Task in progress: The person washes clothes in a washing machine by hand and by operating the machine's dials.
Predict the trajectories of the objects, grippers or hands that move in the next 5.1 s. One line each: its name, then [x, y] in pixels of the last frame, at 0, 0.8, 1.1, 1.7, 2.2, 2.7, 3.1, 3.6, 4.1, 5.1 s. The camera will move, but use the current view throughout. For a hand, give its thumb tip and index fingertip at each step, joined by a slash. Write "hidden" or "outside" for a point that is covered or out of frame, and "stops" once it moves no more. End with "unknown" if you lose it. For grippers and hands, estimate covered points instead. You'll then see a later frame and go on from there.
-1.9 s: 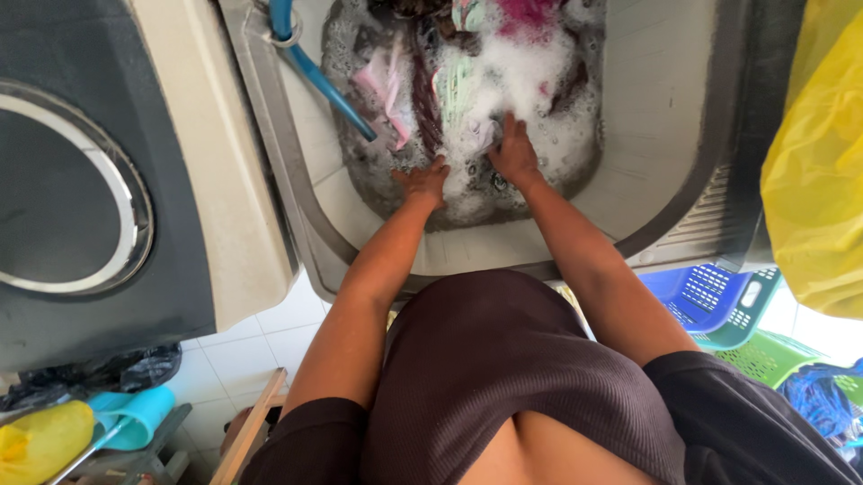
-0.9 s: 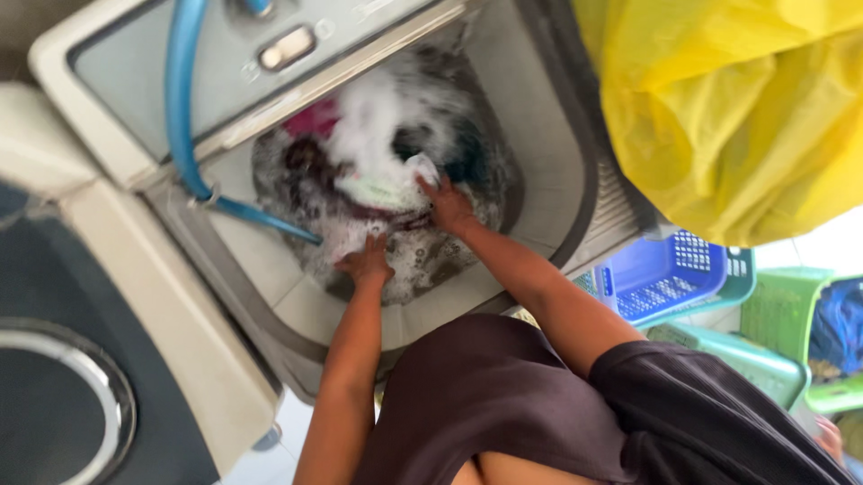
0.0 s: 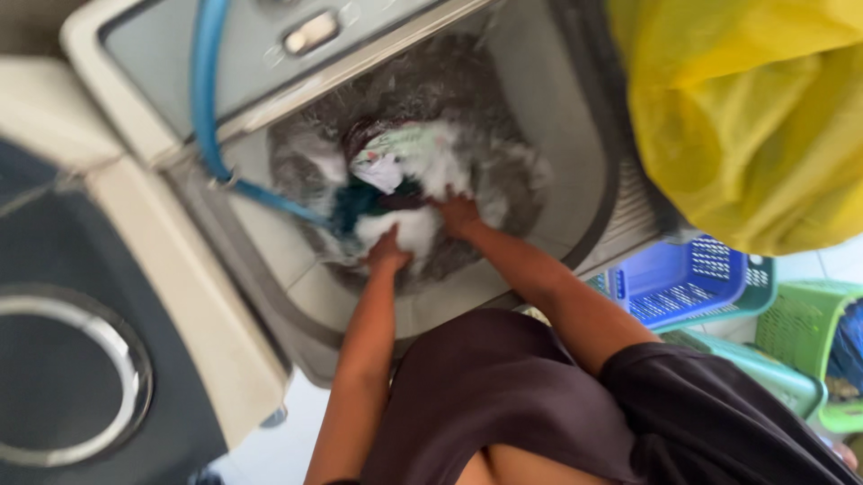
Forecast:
pink and peach garment: [338, 122] [338, 122] [338, 122] [338, 122] [338, 122] [338, 122] [338, 122] [334, 172] [331, 215] hidden
dark green garment: [353, 205] [353, 205] [353, 205] [353, 205] [353, 205] [353, 205] [353, 205] [353, 205] [353, 205] [437, 79]
left hand: [419, 255]/[399, 218] [417, 195]/[389, 157] [420, 195]/[395, 152] [420, 200]/[394, 154] [422, 205]/[396, 159] [418, 204]/[395, 159] [420, 206]/[400, 174] [423, 196]/[409, 166] [425, 219]/[414, 189] [430, 211]/[404, 169]
right hand: [442, 236]/[430, 198] [470, 165]/[455, 130] [479, 186]/[473, 177] [494, 196]/[498, 170] [489, 159]/[487, 109] [479, 188]/[471, 154] [478, 194]/[484, 180] [476, 186]/[472, 158] [486, 188]/[492, 183] [470, 102]/[478, 88]

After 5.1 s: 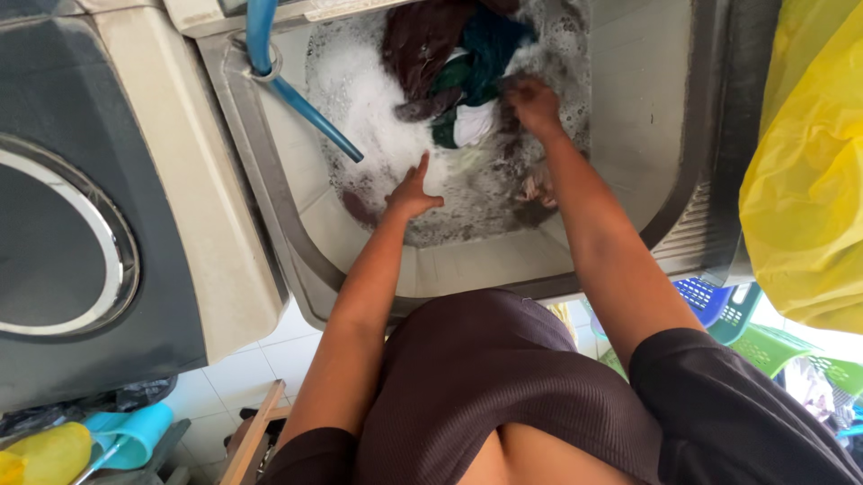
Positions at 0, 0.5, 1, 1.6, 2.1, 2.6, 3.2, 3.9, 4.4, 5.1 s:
dark green garment: [483, 65] [504, 98] [441, 151] hidden hidden hidden [464, 65] [464, 65] [464, 65] [441, 183]
maroon garment: [421, 47] [460, 144] [422, 95] [443, 155] [348, 114] stops
left hand: [444, 203]/[424, 153] [447, 189]/[422, 139] [450, 200]/[428, 146] [435, 202]/[411, 138] [445, 214]/[433, 157] [446, 211]/[437, 147] [437, 222]/[437, 160] [425, 223]/[427, 172] [431, 220]/[418, 163] [419, 244]/[421, 204]
right hand: [510, 97]/[518, 84] [499, 136]/[526, 122] [471, 171]/[480, 171] [502, 150]/[504, 105] [510, 152]/[513, 106] [494, 174]/[505, 124] [461, 167]/[463, 148] [482, 150]/[488, 105] [456, 207]/[455, 188] [457, 184]/[448, 144]

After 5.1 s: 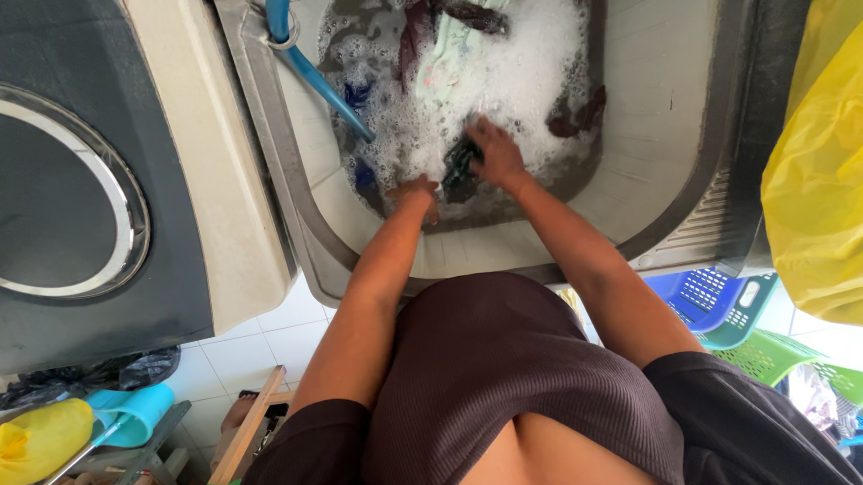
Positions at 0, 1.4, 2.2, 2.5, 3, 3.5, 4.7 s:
pink and peach garment: hidden hidden hidden hidden [470, 204] [470, 204] [386, 154]
pale green floral garment: [452, 57] [397, 82] [489, 101] [523, 73] [455, 69] [468, 127] [426, 76]
dark green garment: [461, 159] [454, 83] stops
left hand: [431, 224]/[436, 185] [435, 178]/[451, 131] [468, 190]/[476, 151] [446, 174]/[437, 128] [451, 168]/[441, 105] [460, 162]/[451, 115] [427, 185]/[411, 140]
right hand: [473, 167]/[468, 125] [494, 167]/[512, 134] [536, 132]/[514, 93] [506, 117]/[510, 84] [513, 148]/[507, 102] [514, 175]/[527, 165] [514, 132]/[498, 88]

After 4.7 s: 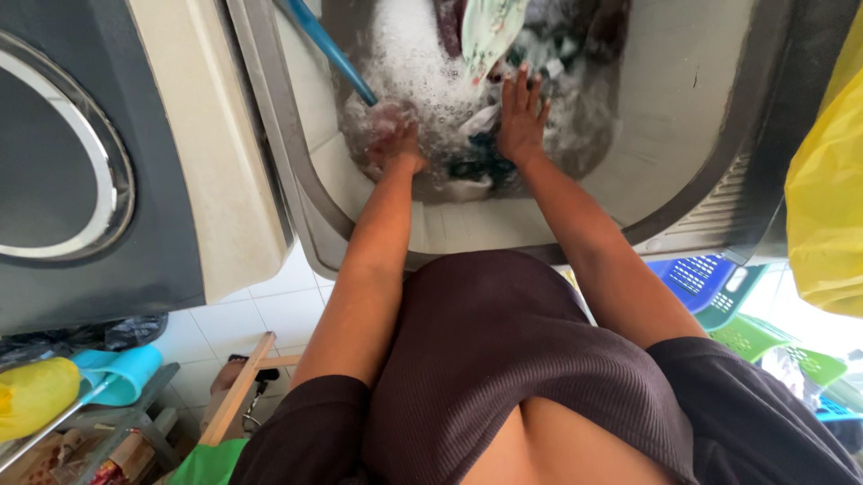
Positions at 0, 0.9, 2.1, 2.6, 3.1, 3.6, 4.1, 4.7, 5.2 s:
pink and peach garment: [384, 132] [468, 154] [490, 86] [454, 85] [385, 159] stops
pale green floral garment: [492, 30] [492, 30] [492, 30] [492, 30] [492, 30] [542, 67] [470, 130] [442, 37] [442, 37]
dark green garment: [483, 159] [483, 159] [483, 159] [483, 159] [470, 89] [504, 51] stops
left hand: [425, 168]/[411, 120] [433, 182]/[435, 148] [417, 114]/[411, 99] [454, 116]/[428, 64] [451, 188]/[459, 128] [482, 168]/[487, 121] [444, 199]/[439, 143] [464, 191]/[467, 136] [454, 211]/[461, 158]
right hand: [519, 119]/[507, 71] [487, 171]/[498, 156] [564, 59]/[559, 51] [490, 148]/[510, 106] [478, 105]/[475, 93] [510, 140]/[522, 87] [511, 98]/[524, 52] [484, 151]/[476, 140] [514, 118]/[539, 72]

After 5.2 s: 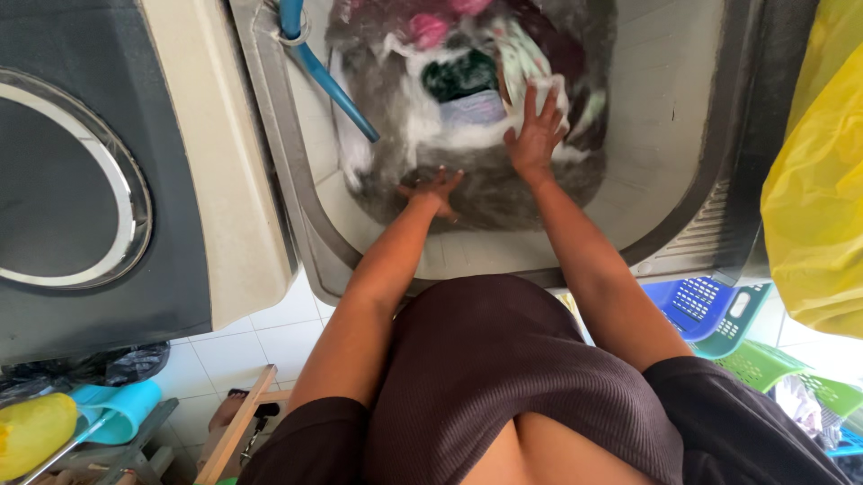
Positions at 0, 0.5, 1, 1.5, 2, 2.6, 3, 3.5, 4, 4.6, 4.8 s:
pale green floral garment: [523, 65] [436, 196] [397, 96] stops
dark green garment: [458, 74] [458, 74] [458, 74] [446, 129] [448, 119] stops
left hand: [455, 224]/[460, 172] [464, 217]/[465, 158] [454, 195]/[437, 133] [460, 205]/[459, 147] [448, 202]/[453, 150] [451, 198]/[456, 158] [522, 238]/[523, 206] [582, 285]/[572, 256] [619, 302]/[610, 278] [531, 380]/[520, 369] [438, 440]/[415, 431]
right hand: [510, 132]/[532, 87] [467, 163]/[481, 158] [486, 156]/[490, 115] [477, 158]/[473, 121] [490, 156]/[491, 109] [502, 173]/[500, 122] [565, 215]/[568, 166] [656, 264]/[645, 256] [687, 270]/[695, 268] [677, 274]/[679, 262] [708, 262]/[708, 249]

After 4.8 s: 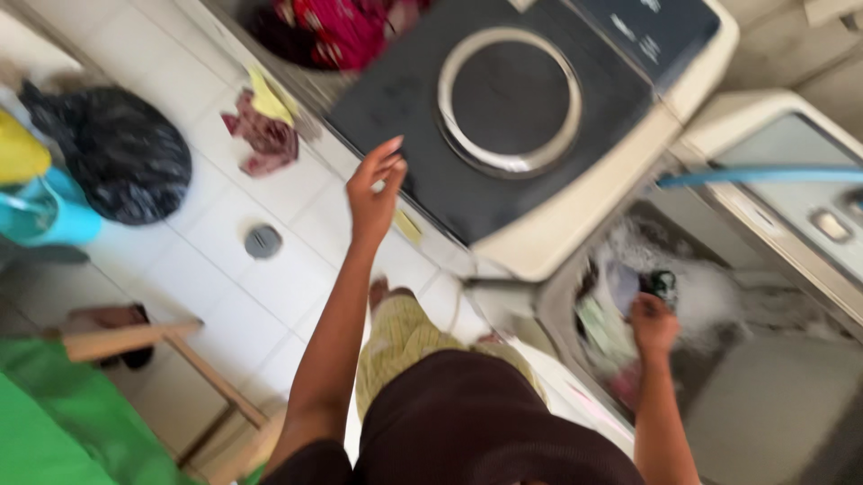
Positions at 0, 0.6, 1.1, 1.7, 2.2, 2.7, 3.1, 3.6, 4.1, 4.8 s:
hot pink printed garment: [344, 27] [344, 27] [344, 27] outside outside outside outside outside outside outside
left hand: [403, 167]/[397, 146] [404, 44]/[407, 22] [420, 114]/[419, 104] [377, 36]/[408, 4] [351, 47]/[387, 36] [382, 12]/outside [343, 34]/[377, 19] [351, 24]/[388, 21] [348, 35]/[409, 7] [362, 17]/outside
right hand: [633, 295]/[639, 289] [540, 85]/[547, 61] [536, 8]/outside [582, 19]/outside outside [372, 96]/[400, 78] [380, 77]/[403, 70] [420, 76]/[447, 55] [415, 59]/[448, 52] [403, 68]/[450, 53]

